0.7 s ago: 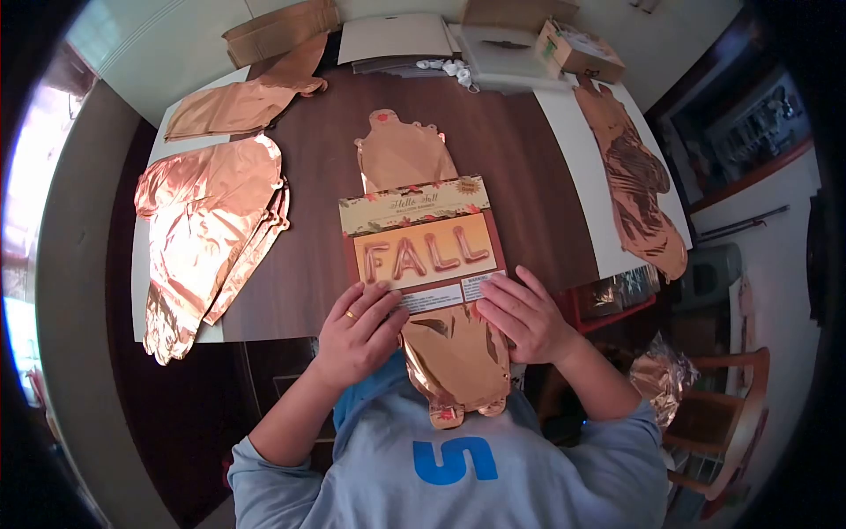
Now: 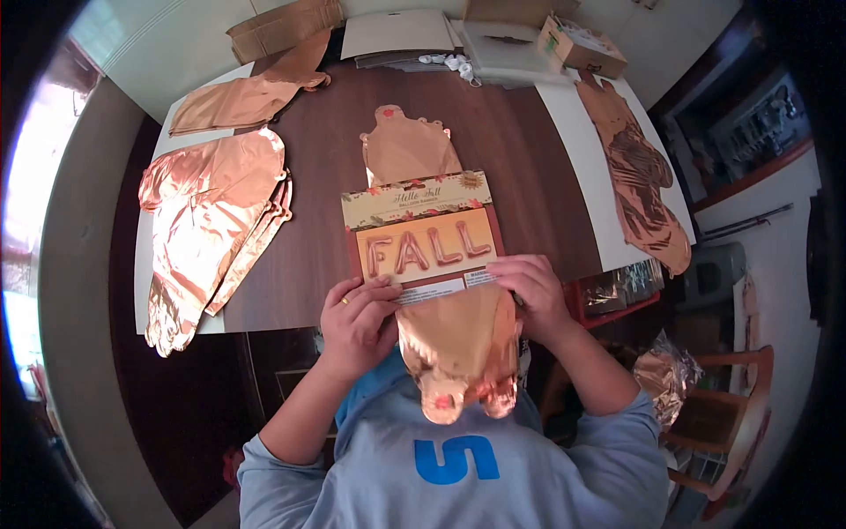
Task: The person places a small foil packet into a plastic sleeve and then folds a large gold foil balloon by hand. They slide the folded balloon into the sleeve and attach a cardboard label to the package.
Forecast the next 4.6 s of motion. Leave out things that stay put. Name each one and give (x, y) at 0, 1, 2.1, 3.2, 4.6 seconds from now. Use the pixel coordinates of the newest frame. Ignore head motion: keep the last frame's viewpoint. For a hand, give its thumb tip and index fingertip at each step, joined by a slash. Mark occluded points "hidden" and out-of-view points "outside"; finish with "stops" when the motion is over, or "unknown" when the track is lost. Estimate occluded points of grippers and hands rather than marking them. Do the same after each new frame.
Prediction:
FALL cardboard label: (423, 239) (364, 242) (424, 290) (417, 257) (401, 267)
long gold foil balloon: (447, 317) (405, 203) (383, 176) (375, 166) (404, 253)
left hand: (395, 313)/(392, 310) (442, 325)/(458, 266) (440, 396)/(457, 388) (434, 298)/(416, 251) (405, 285)/(400, 227)
right hand: (495, 296)/(496, 282) (462, 191)/(468, 167) (474, 209)/(481, 205) (404, 179)/(422, 156) (416, 259)/(402, 206)

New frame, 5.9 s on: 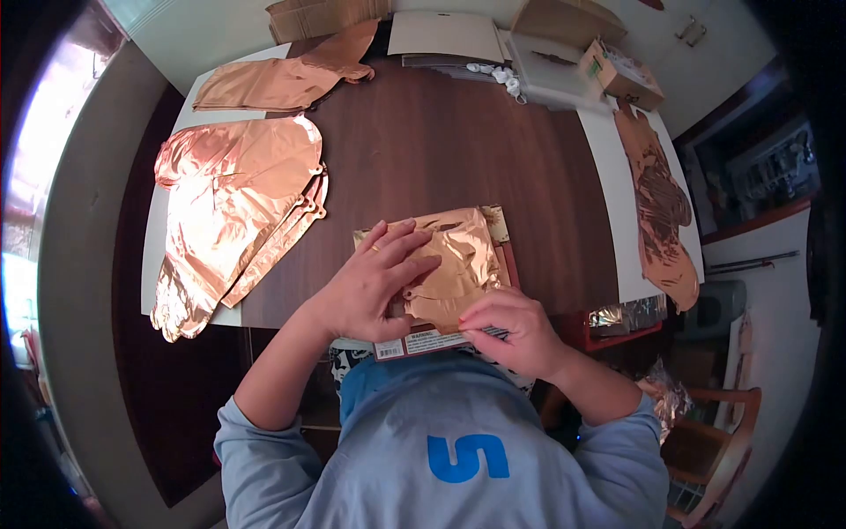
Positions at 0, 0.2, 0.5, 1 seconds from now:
left hand: (408, 319)/(435, 258) (413, 316)/(439, 260) (406, 289)/(435, 259) (404, 284)/(436, 257)
right hand: (472, 332)/(469, 325) (471, 316)/(469, 302) (459, 338)/(458, 321) (449, 303)/(454, 264)

